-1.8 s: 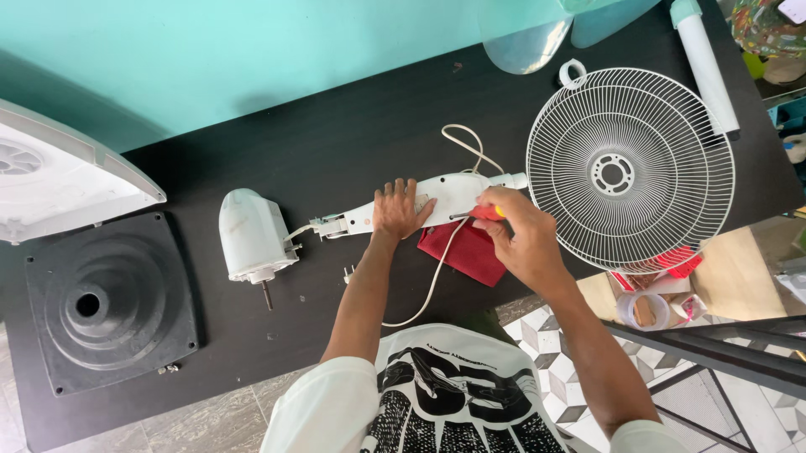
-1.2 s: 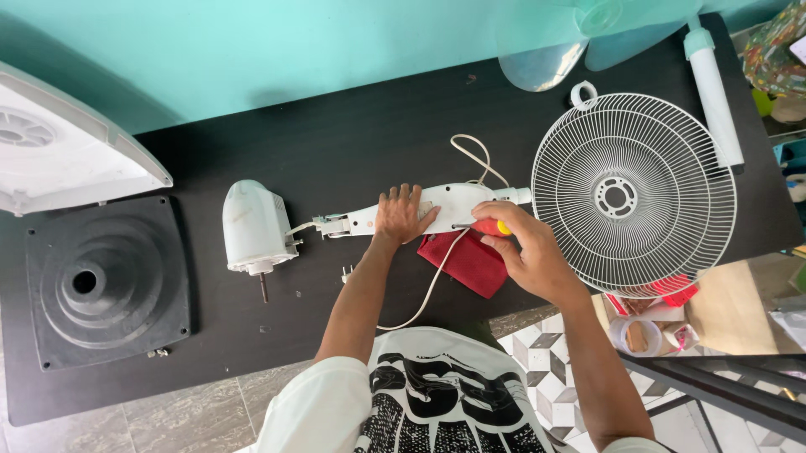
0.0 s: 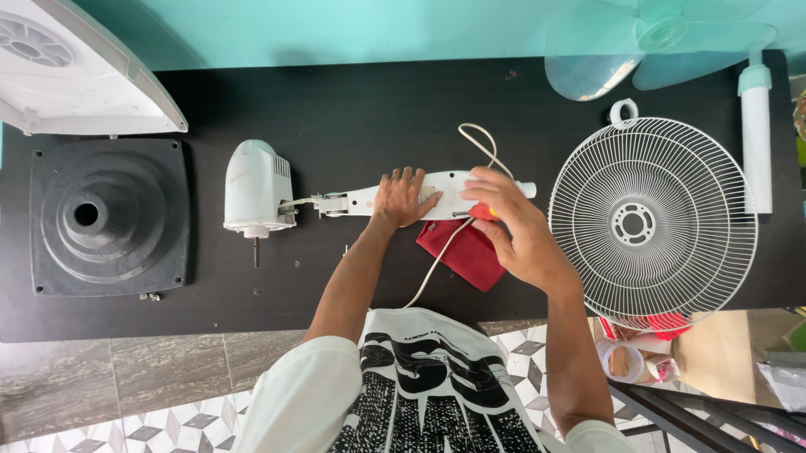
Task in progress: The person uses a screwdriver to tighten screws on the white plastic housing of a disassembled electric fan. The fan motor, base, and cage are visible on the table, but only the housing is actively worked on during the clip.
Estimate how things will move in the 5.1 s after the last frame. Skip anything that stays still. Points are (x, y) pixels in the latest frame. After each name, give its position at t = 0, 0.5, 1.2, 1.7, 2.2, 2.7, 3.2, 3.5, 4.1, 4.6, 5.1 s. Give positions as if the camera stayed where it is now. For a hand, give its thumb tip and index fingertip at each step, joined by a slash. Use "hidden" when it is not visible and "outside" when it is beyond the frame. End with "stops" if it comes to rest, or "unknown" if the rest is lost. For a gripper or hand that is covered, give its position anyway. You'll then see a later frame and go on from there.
red screwdriver with yellow cap: (482, 211) (507, 215) (494, 216) (510, 221) (506, 226) (508, 219) (488, 217) (490, 218) (508, 217) (503, 215) (489, 216)
right hand: (480, 222)/(469, 197) (492, 208)/(507, 198) (488, 222)/(489, 202) (495, 213)/(513, 204) (500, 233)/(500, 215) (493, 213)/(516, 204) (482, 231)/(471, 194) (487, 228)/(482, 212) (500, 216)/(516, 202) (496, 233)/(502, 194) (487, 222)/(487, 201)

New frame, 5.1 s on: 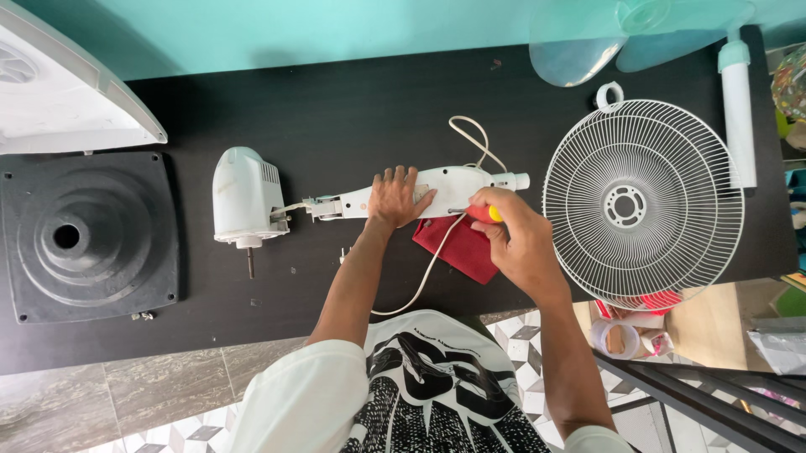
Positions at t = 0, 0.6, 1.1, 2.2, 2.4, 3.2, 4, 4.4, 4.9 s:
red screwdriver with yellow cap: (481, 213) (496, 198) (488, 212) (483, 207) (492, 204) (495, 204) (501, 211) (509, 205) (506, 205)
right hand: (480, 218)/(479, 198) (475, 199)/(502, 158) (489, 222)/(480, 205) (476, 214)/(472, 195) (489, 209)/(495, 190) (485, 207)/(492, 192) (486, 212)/(500, 199) (492, 208)/(508, 194) (488, 218)/(501, 189)

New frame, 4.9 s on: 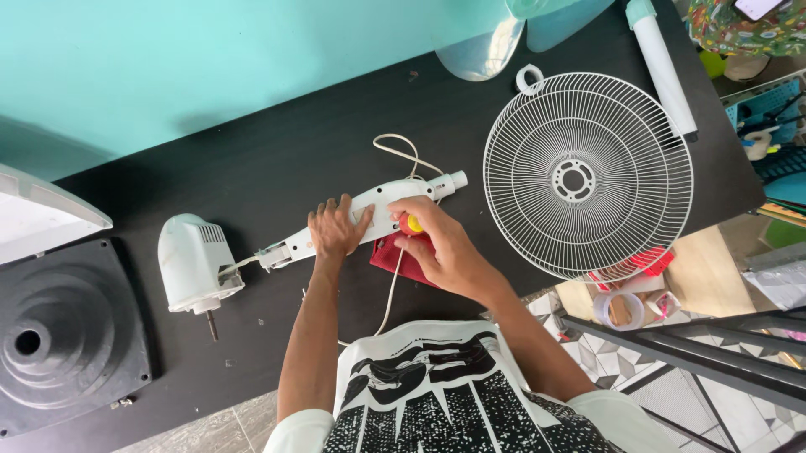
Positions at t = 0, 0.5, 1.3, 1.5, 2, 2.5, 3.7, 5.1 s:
red screwdriver with yellow cap: (408, 224) (394, 237) (404, 234) (419, 229) (407, 206) (411, 209) (387, 210) (413, 228)
right hand: (396, 241)/(396, 209) (395, 242)/(377, 229) (398, 261)/(380, 244) (418, 237)/(406, 229) (395, 211)/(402, 190) (405, 209)/(403, 194) (379, 214)/(378, 197) (399, 228)/(413, 212)

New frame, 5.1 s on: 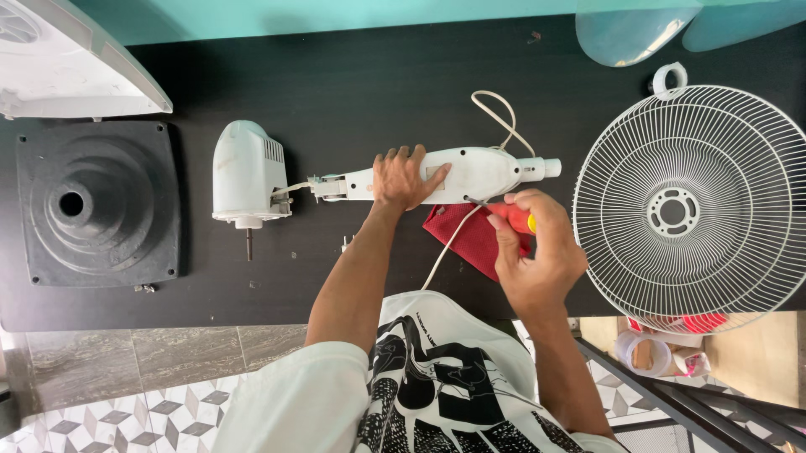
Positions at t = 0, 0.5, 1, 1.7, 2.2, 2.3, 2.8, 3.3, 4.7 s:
red screwdriver with yellow cap: (513, 216) (492, 212) (516, 201) (489, 199) (494, 194) (488, 196) (488, 203) (521, 207) (504, 219)
right hand: (493, 211)/(520, 200) (485, 225)/(476, 180) (494, 191)/(522, 178) (477, 209)/(476, 183) (477, 189)/(499, 170) (467, 196)/(484, 173) (471, 214)/(481, 187) (501, 200)/(528, 185) (500, 229)/(498, 202)

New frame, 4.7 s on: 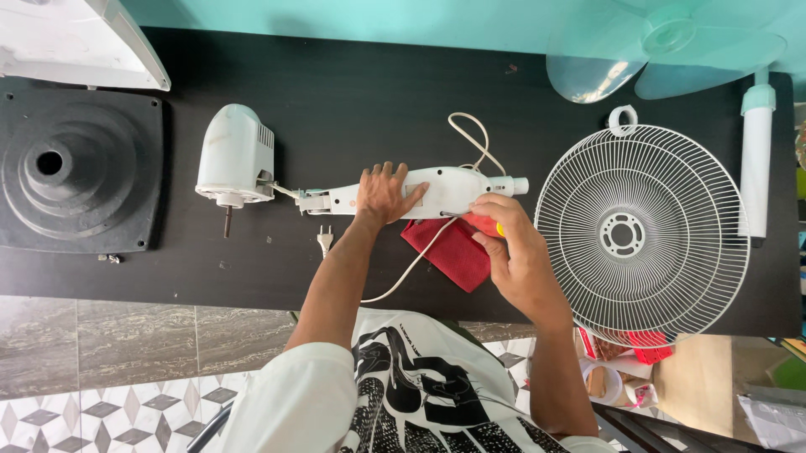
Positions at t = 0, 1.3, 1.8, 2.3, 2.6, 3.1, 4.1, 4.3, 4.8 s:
red screwdriver with yellow cap: (482, 223) (473, 209) (494, 203) (471, 210) (480, 200) (483, 196) (483, 203) (481, 204) (494, 206)
left hand: (424, 188)/(399, 178) (429, 185)/(405, 159) (430, 185)/(406, 174) stops
right hand: (478, 234)/(479, 206) (464, 216)/(466, 191) (470, 196)/(501, 182) (464, 212)/(461, 192) (466, 198)/(483, 182) (478, 212)/(479, 176) (476, 215)/(480, 181) (469, 204)/(483, 184) (475, 199)/(505, 182)

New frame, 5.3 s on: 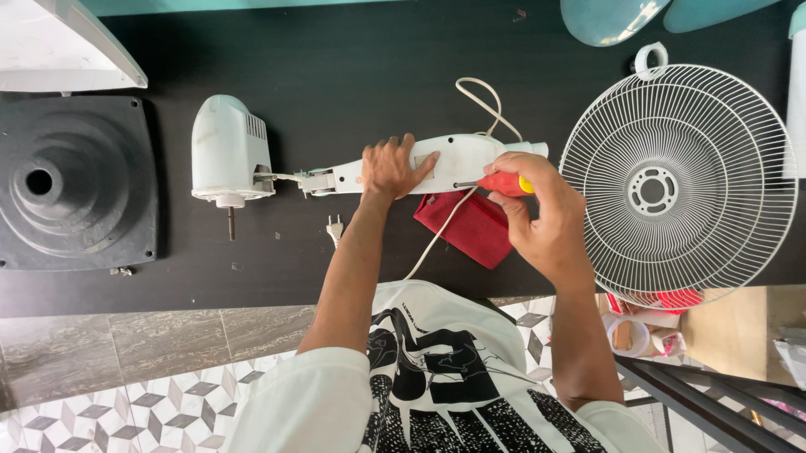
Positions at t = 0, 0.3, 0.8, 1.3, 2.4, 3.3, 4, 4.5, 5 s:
red screwdriver with yellow cap: (502, 184) (497, 183) (495, 174) (491, 182) (504, 181) (518, 178) (499, 185) (506, 173) (486, 195)
right hand: (489, 186)/(504, 162) (480, 184)/(506, 161) (481, 190)/(495, 141) (485, 180)/(496, 161) (481, 174)/(506, 159) (490, 171)/(521, 157) (480, 197)/(492, 167) (479, 166)/(511, 147) (469, 204)/(474, 181)

